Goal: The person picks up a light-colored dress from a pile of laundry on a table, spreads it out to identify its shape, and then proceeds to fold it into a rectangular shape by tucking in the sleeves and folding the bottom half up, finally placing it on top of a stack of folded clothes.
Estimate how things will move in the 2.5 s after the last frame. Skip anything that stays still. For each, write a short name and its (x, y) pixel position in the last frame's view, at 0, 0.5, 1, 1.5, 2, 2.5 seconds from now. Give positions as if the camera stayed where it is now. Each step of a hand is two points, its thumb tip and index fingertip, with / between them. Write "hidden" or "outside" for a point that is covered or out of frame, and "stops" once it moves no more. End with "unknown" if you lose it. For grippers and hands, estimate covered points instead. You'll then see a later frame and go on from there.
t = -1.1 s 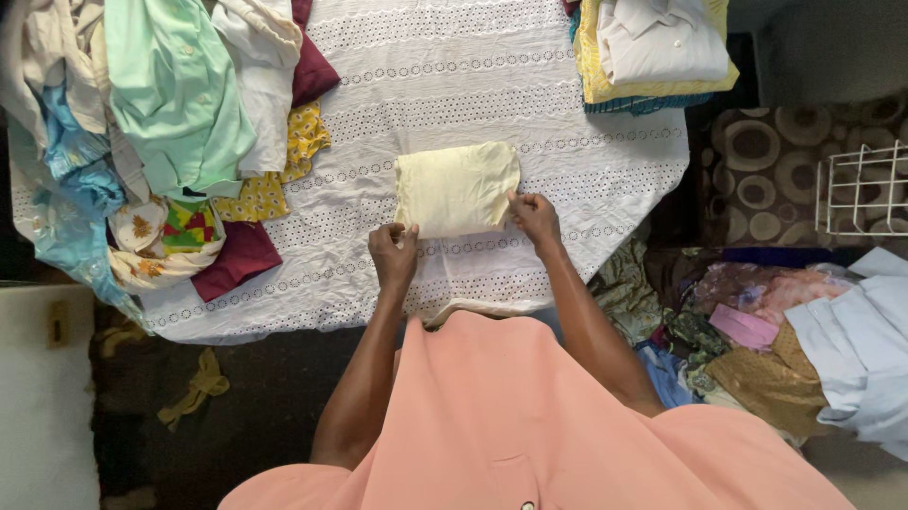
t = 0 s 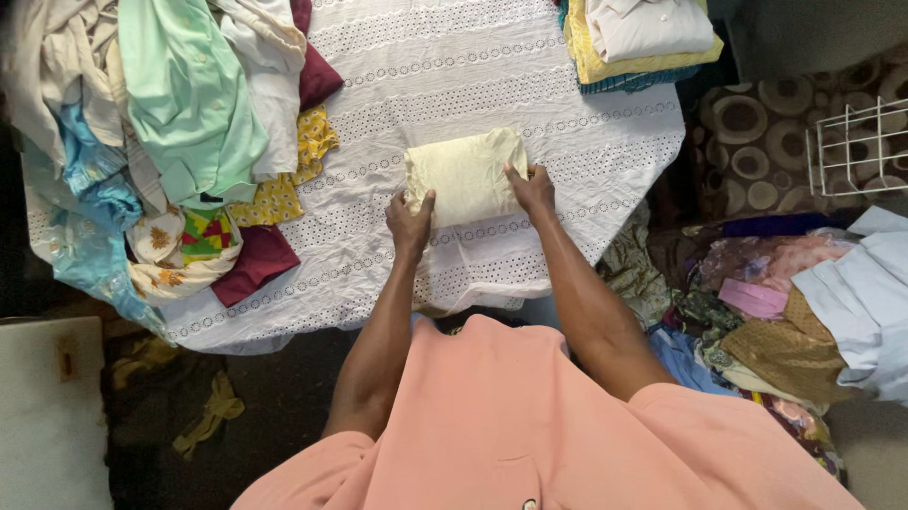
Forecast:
folded pale yellow dress: (467, 177) (484, 216) (588, 197) (714, 46) (673, 8) (669, 11)
left hand: (431, 195)/(403, 196) (463, 208)/(465, 213) (562, 203)/(557, 188) (688, 56)/(665, 52) (656, 5)/(629, 9) (649, 13)/(617, 34)
right hand: (506, 166)/(524, 170) (510, 214)/(500, 214) (626, 201)/(610, 196) (751, 52)/(735, 40) (691, 1)/outside (691, 5)/outside

